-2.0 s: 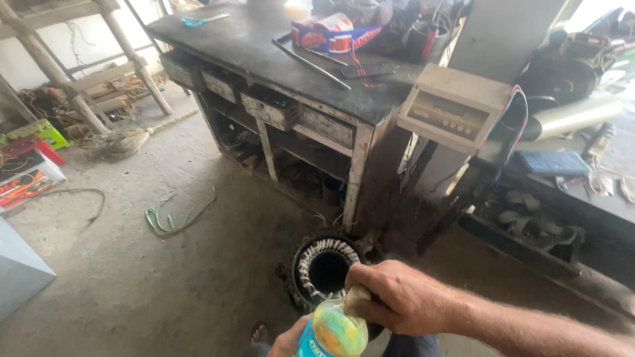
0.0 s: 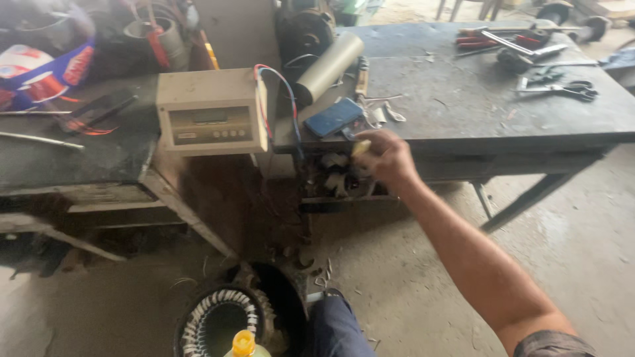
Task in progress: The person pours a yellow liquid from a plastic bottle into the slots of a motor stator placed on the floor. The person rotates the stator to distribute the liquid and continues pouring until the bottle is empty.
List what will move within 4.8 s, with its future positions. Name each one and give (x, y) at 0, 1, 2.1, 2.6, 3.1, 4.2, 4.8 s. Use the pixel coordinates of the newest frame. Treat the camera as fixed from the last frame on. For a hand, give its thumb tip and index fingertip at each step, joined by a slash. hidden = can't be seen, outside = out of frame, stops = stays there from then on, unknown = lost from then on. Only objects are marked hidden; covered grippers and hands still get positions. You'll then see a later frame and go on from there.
plastic bottle with blue label and orange cap: (245, 350) outside outside outside (276, 354) (273, 354) (275, 344)
left hand: outside/(282, 330) outside outside outside outside outside outside
right hand: (355, 159)/(355, 145) outside/(265, 344) outside/(282, 343) outside/(280, 334) outside/(276, 329) outside/(269, 329) outside/(271, 319)

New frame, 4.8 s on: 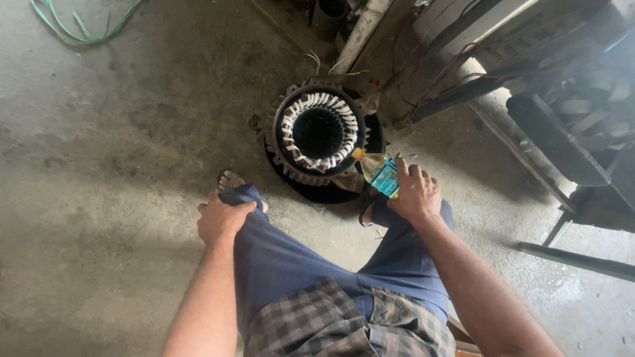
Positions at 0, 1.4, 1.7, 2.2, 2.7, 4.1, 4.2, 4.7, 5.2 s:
plastic bottle with blue label and orange cap: (386, 178) (394, 132) (390, 124) (378, 116) (358, 113) (343, 161) (344, 161) (365, 169) (399, 162)
left hand: (255, 206)/(213, 192) (250, 212)/(210, 200) (249, 213)/(209, 200) (249, 214)/(212, 204) (246, 214)/(210, 206) (246, 208)/(214, 199) (247, 206)/(214, 198) (249, 202)/(215, 194) (251, 201)/(215, 192)
right hand: (392, 203)/(400, 157) (399, 161)/(409, 115) (394, 155)/(405, 107) (382, 146)/(393, 98) (362, 143)/(370, 95) (347, 180)/(346, 139) (348, 181)/(349, 142) (369, 193)/(371, 150) (404, 186)/(405, 142)

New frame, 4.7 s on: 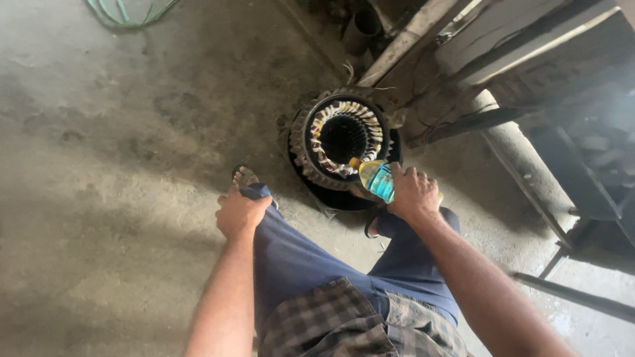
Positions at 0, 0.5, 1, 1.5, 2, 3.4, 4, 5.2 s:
plastic bottle with blue label and orange cap: (388, 181) (421, 179) (418, 176) (406, 177) (406, 181) (391, 115) (415, 102) (443, 104)
left hand: (270, 199)/(236, 187) (272, 198)/(236, 185) (272, 199)/(233, 185) (269, 200)/(232, 186) (270, 201)/(232, 187) (281, 194)/(245, 181) stops
right hand: (389, 205)/(395, 163) (423, 202)/(430, 160) (418, 200)/(426, 156) (409, 203)/(412, 158) (412, 201)/(411, 161) (393, 125)/(389, 92) (417, 114)/(416, 80) (442, 119)/(443, 81)

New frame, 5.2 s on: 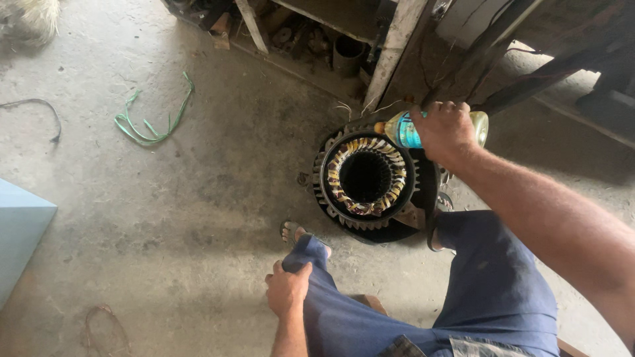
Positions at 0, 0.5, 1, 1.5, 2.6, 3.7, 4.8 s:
plastic bottle with blue label and orange cap: (427, 129) (422, 130) (428, 130) (441, 140) (415, 133) (443, 148) (439, 145)
right hand: (433, 143)/(416, 108) (429, 142)/(415, 110) (436, 143)/(421, 111) (447, 151)/(435, 118) (421, 144)/(409, 113) (447, 158)/(437, 132) (443, 159)/(434, 130)

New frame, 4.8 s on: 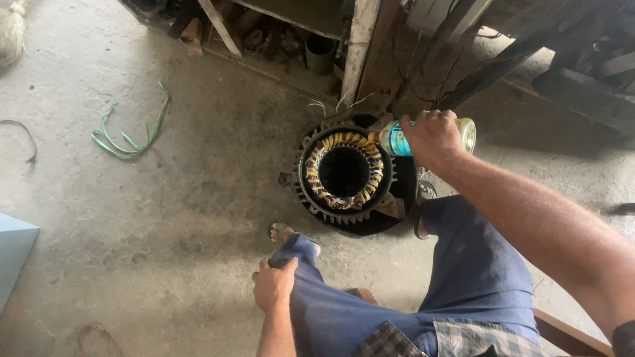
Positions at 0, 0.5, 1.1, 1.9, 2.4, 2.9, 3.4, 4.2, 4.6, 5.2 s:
plastic bottle with blue label and orange cap: (417, 137) (424, 134) (429, 148) (432, 160) (437, 166) (433, 166) (430, 161) (425, 161) (422, 160) (421, 171)
right hand: (421, 150)/(410, 122) (427, 147)/(417, 115) (434, 167)/(424, 131) (437, 170)/(426, 143) (438, 180)/(432, 149) (436, 180)/(427, 149) (434, 171)/(421, 144) (430, 176)/(416, 145) (427, 174)/(415, 145) (426, 183)/(412, 157)

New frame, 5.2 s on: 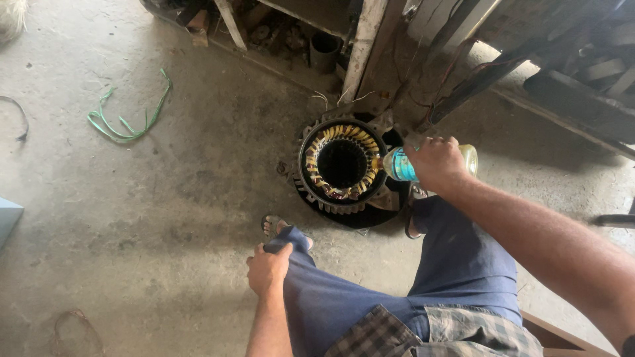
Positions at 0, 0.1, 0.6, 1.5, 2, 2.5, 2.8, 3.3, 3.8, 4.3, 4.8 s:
plastic bottle with blue label and orange cap: (420, 163) (419, 163) (415, 179) (404, 179) (390, 178) (366, 177) (381, 181) (363, 165) (367, 168) (355, 157) (353, 153)
right hand: (424, 175)/(412, 149) (424, 175)/(412, 150) (414, 191)/(401, 162) (409, 190)/(390, 162) (395, 186)/(375, 160) (374, 184)/(353, 159) (387, 191)/(366, 164) (371, 173)/(350, 148) (376, 177)/(355, 152) (366, 171)/(344, 140) (361, 163)/(341, 140)

